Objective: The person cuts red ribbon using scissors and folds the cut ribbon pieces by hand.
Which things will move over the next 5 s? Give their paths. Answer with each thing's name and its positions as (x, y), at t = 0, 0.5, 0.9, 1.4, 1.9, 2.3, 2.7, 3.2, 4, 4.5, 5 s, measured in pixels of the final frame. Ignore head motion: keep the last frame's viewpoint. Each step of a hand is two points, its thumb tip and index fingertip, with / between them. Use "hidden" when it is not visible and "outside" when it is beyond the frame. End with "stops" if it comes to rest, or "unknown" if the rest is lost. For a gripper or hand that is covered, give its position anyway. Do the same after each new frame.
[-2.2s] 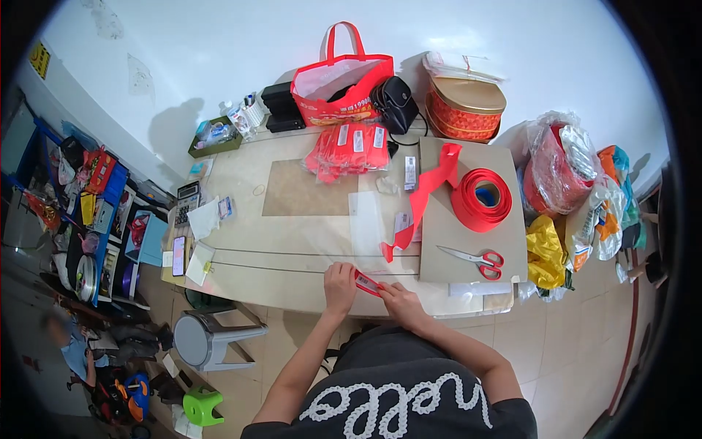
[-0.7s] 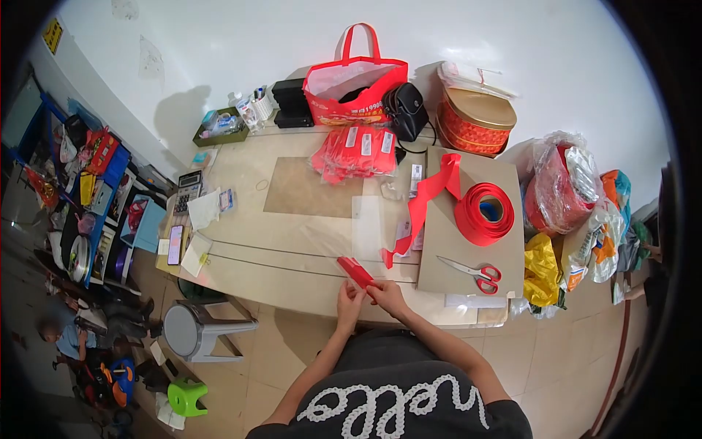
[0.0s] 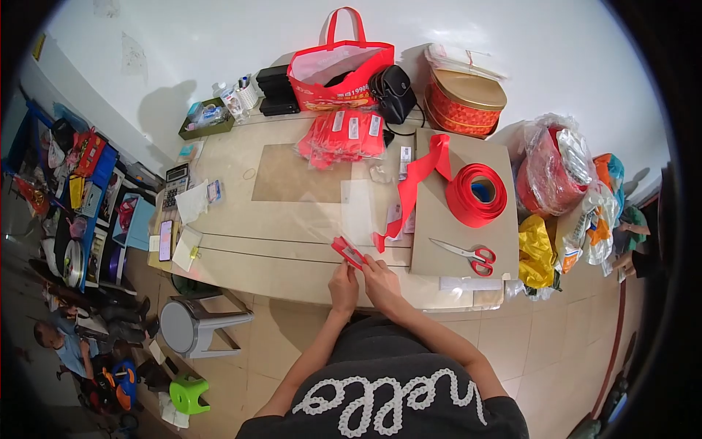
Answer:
folded red ribbon in clear labelled bag: (349, 254) (350, 256) (350, 252) (338, 259) (342, 255) (334, 242) (330, 243) (334, 247) (336, 248) (327, 256) (327, 252)
left hand: (351, 268)/(350, 261) (354, 270)/(352, 269) (370, 289)/(368, 285) (325, 244)/(336, 245) (319, 232)/(332, 232) (348, 267)/(357, 267) (356, 276)/(360, 276) (341, 275)/(353, 276) (350, 272)/(357, 277) (314, 249)/(330, 244) (320, 244)/(333, 241)
right hand: (368, 276)/(365, 267) (367, 273)/(363, 269) (367, 271)/(363, 266) (357, 282)/(354, 274) (365, 282)/(360, 272) (355, 264)/(352, 260) (350, 261)/(347, 255) (355, 266)/(352, 263) (355, 268)/(353, 261) (348, 277)/(346, 269) (354, 279)/(350, 272)

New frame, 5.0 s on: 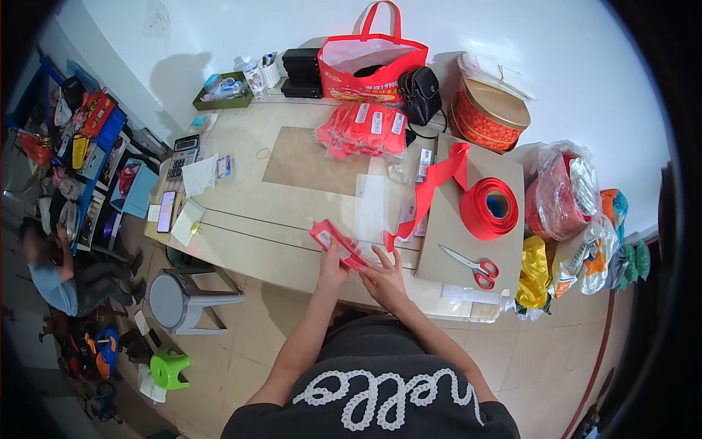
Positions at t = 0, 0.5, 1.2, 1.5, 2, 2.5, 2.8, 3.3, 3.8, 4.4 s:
folded red ribbon in clear labelled bag: (337, 245) (334, 229) (330, 230) (325, 232) (321, 229) (322, 228) (324, 231) stops
left hand: (331, 235)/(344, 234) (353, 266)/(359, 262) (344, 271)/(350, 273) (316, 266)/(308, 261) (333, 252)/(316, 232) (321, 243)/(306, 228) (343, 227)/(330, 209) (343, 229)/(331, 210) (326, 235)/(319, 216) (332, 261)/(333, 259)
right hand: (364, 276)/(361, 268) (353, 254)/(353, 251) (359, 272)/(358, 266) (360, 249)/(359, 239) (327, 238)/(321, 218) (325, 219)/(320, 199) (358, 270)/(354, 263) (357, 280)/(355, 275) (435, 399)/(435, 399) (435, 367)/(439, 353)

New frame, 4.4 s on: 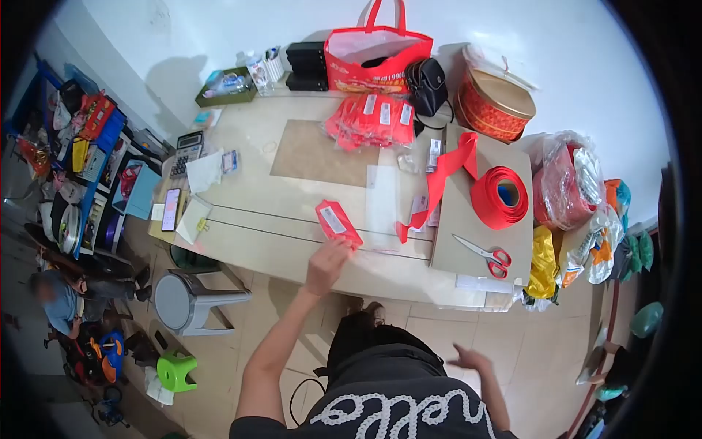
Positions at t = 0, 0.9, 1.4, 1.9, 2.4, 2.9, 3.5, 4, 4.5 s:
folded red ribbon in clear labelled bag: (339, 224) (322, 190) (321, 204) (324, 213) stops
left hand: (347, 253)/(349, 250) (296, 138)/(302, 135) (306, 242)/(313, 236) (308, 253)/(312, 247) (311, 257)/(312, 252) (312, 248)/(309, 248) (312, 242)/(307, 245) (313, 242)/(308, 244) (330, 255)/(319, 231)
right hand: (451, 358)/(454, 345) (336, 141)/(333, 137) (335, 239)/(332, 236) (335, 253)/(333, 248) (335, 251)/(335, 247) (334, 246)/(336, 244) (336, 244)/(338, 244) (330, 249)/(337, 231) (320, 259)/(329, 235)

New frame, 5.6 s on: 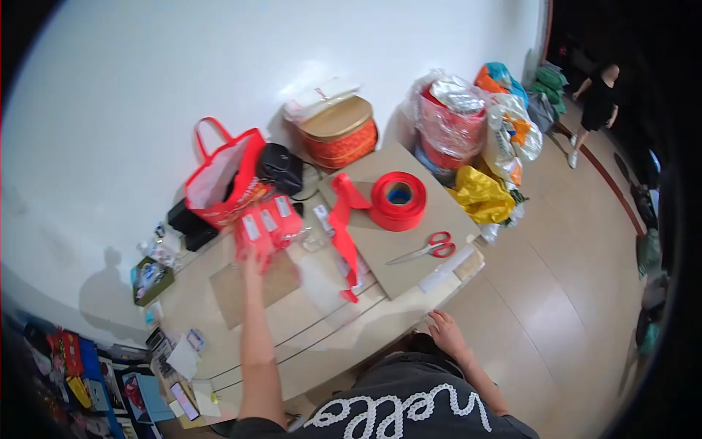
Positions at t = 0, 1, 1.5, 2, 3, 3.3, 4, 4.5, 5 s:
notched red ribbon strip with roll: (342, 233) (336, 240) (344, 318) (317, 373) (327, 388) (318, 407) (335, 408) (362, 414) (362, 385)
left hand: (250, 247)/(243, 250) (337, 269)/(339, 263) (357, 367)/(374, 360) (296, 423)/(306, 418) (305, 427)/(320, 421) (304, 421)/(318, 411) (320, 415)/(334, 403) (344, 374)/(359, 358) (356, 369)/(369, 349)
right hand: (432, 328)/(432, 315) (419, 278)/(408, 283) (357, 336)/(340, 342) (312, 405)/(306, 409) (308, 418)/(303, 416) (343, 415)/(334, 402) outside outside outside

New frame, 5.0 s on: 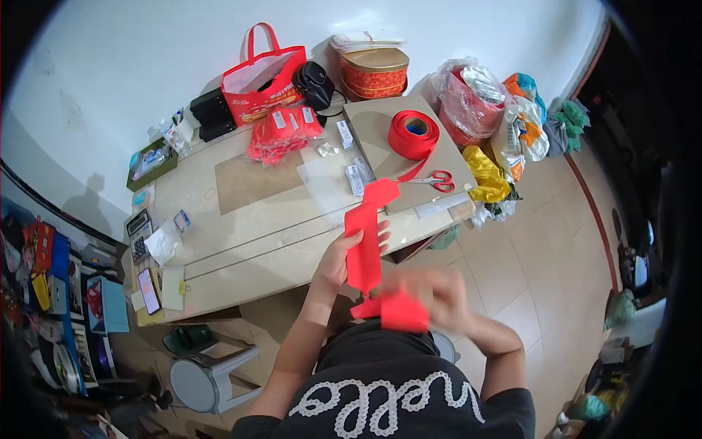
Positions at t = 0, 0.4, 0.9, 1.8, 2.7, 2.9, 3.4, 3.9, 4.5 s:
notched red ribbon strip with roll: (364, 252) (371, 249) (370, 240) (371, 229) (366, 225) (365, 226) (368, 229) (356, 248) (364, 248)
left hand: (363, 231)/(375, 221) (354, 228)/(376, 225) (355, 218)/(382, 219) (366, 213)/(384, 214) (361, 220)/(373, 213) (361, 221)/(372, 214) (362, 223)/(373, 218) (357, 240)/(370, 244) (368, 252)/(377, 256)
right hand: (399, 299)/(391, 289) (378, 210)/(378, 203) (378, 199)/(375, 201) (377, 254)/(370, 274) (379, 273)/(380, 258) (379, 274)/(380, 260) (382, 282)/(378, 272) (390, 235)/(367, 243) (380, 227)/(370, 226)

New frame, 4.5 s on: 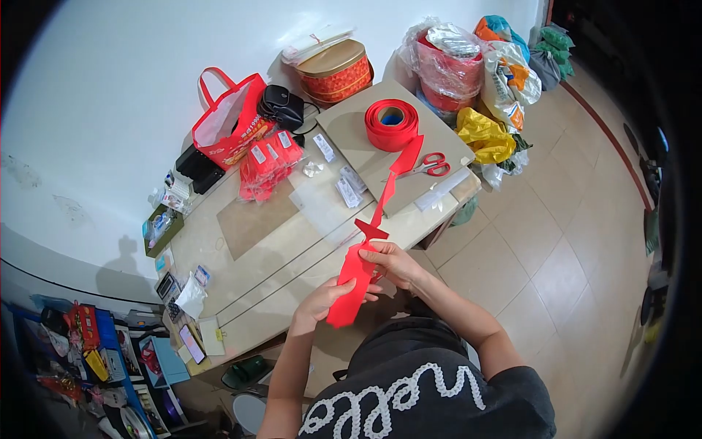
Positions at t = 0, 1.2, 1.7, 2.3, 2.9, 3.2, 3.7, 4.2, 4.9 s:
notched red ribbon strip with roll: (354, 274) (361, 283) (360, 298) (368, 284) (379, 271) (377, 283) (384, 287) (406, 247) (415, 220)
left hand: (357, 278)/(372, 276) (341, 277)/(376, 289) (359, 291)/(372, 294) (363, 293)/(360, 301) (371, 291)/(380, 296) (371, 294)/(380, 300) (363, 282)/(377, 298) (410, 194)/(424, 192) (409, 182)/(428, 183)
right hand: (364, 250)/(355, 251) (368, 264)/(359, 269) (407, 262)/(403, 258) (382, 227)/(389, 238) (395, 223)/(388, 225) (409, 262)/(415, 241) (399, 295)/(389, 284) (414, 287)/(403, 274) (414, 244)/(409, 247)

